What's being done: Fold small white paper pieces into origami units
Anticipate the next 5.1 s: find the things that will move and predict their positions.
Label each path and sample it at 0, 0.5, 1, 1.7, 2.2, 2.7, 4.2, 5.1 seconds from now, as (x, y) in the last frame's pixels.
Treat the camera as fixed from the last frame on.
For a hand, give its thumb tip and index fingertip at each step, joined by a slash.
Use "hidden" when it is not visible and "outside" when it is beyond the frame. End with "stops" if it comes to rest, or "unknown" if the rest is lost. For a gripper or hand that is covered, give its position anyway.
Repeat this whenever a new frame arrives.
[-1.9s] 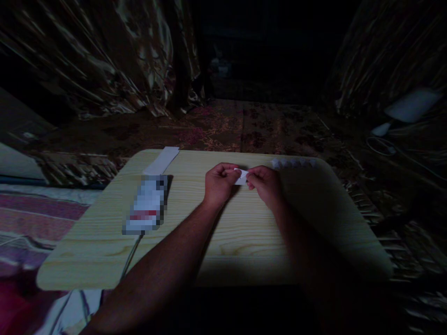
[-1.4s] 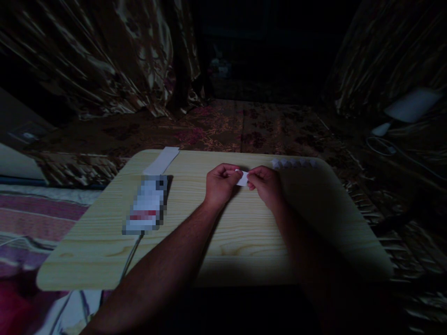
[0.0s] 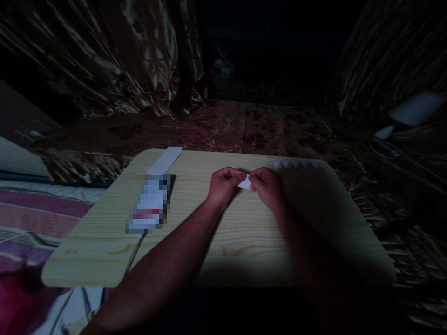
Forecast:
small folded white paper piece: (245, 182) (245, 183) (245, 183) (246, 180) (243, 174) (244, 174) (248, 179) (240, 173)

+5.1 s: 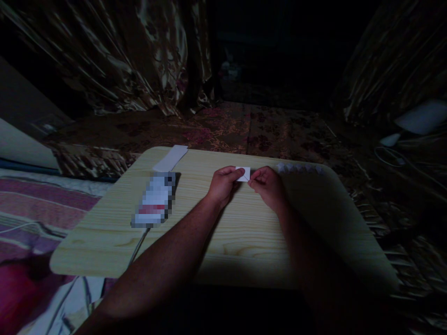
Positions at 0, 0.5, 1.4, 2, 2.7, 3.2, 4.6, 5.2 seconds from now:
small folded white paper piece: (244, 174) (243, 174) (249, 181) (251, 184) (251, 184) (251, 186) stops
left hand: (245, 170)/(242, 175) (244, 170)/(241, 175) (249, 181)/(246, 181) (250, 183)/(247, 185) (250, 185)/(249, 186) (250, 187)/(248, 188) (253, 187)/(249, 190) (254, 188)/(250, 191)

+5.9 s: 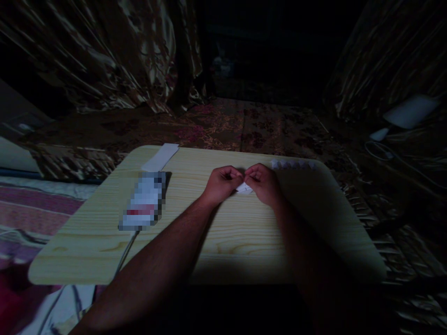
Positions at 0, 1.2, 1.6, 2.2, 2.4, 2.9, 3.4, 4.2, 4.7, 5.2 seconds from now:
small folded white paper piece: (244, 187) (247, 177) stops

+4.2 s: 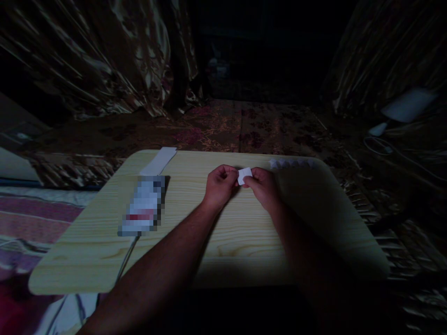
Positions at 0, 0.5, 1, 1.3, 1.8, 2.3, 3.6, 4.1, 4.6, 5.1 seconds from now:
small folded white paper piece: (244, 176) (246, 177) (246, 177) (247, 179) (247, 183) (247, 178) (239, 173) (237, 171) (238, 172) (240, 173)
left hand: (239, 172)/(238, 174) (240, 172)/(239, 174) (242, 174)/(240, 176) (243, 174)/(241, 177) (245, 175)/(242, 178) (247, 181)/(243, 174) (247, 181)/(239, 169) (242, 176)/(238, 176) stops
right hand: (245, 180)/(242, 178) (245, 179)/(243, 178) (247, 178)/(246, 179) (247, 177)/(246, 177) (247, 176)/(246, 177) (250, 173)/(251, 171) (247, 176)/(249, 174) (246, 175)/(249, 172) (246, 173)/(250, 169) (245, 175)/(250, 174)

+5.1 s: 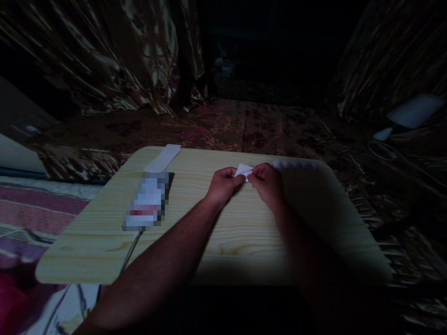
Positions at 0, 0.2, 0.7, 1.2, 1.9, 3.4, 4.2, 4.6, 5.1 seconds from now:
right hand: (249, 175)/(253, 173) (249, 176)/(250, 174) (251, 177)/(249, 176) (248, 178)/(246, 179) stops

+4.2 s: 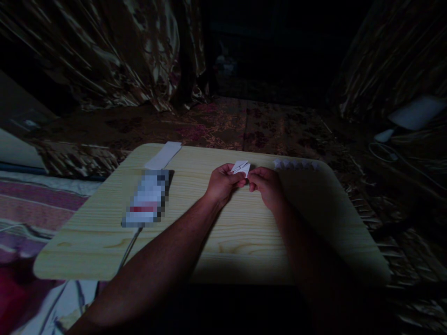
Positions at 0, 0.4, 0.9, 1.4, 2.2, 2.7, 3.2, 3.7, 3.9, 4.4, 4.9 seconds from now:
left hand: (248, 175)/(241, 170) (248, 176)/(241, 170) (249, 178)/(241, 168) (247, 174)/(241, 169) (248, 176)/(241, 167) (249, 179)/(241, 166) (249, 181)/(242, 168) (250, 182)/(243, 169) (250, 182)/(243, 169) (251, 182)/(243, 170) (252, 182)/(243, 184)
right hand: (249, 176)/(248, 177) (250, 177)/(248, 179) (250, 176)/(249, 180) (249, 177)/(248, 181) (249, 177)/(249, 180) (249, 177)/(249, 179) (251, 178)/(251, 181) (251, 180)/(253, 184) stops

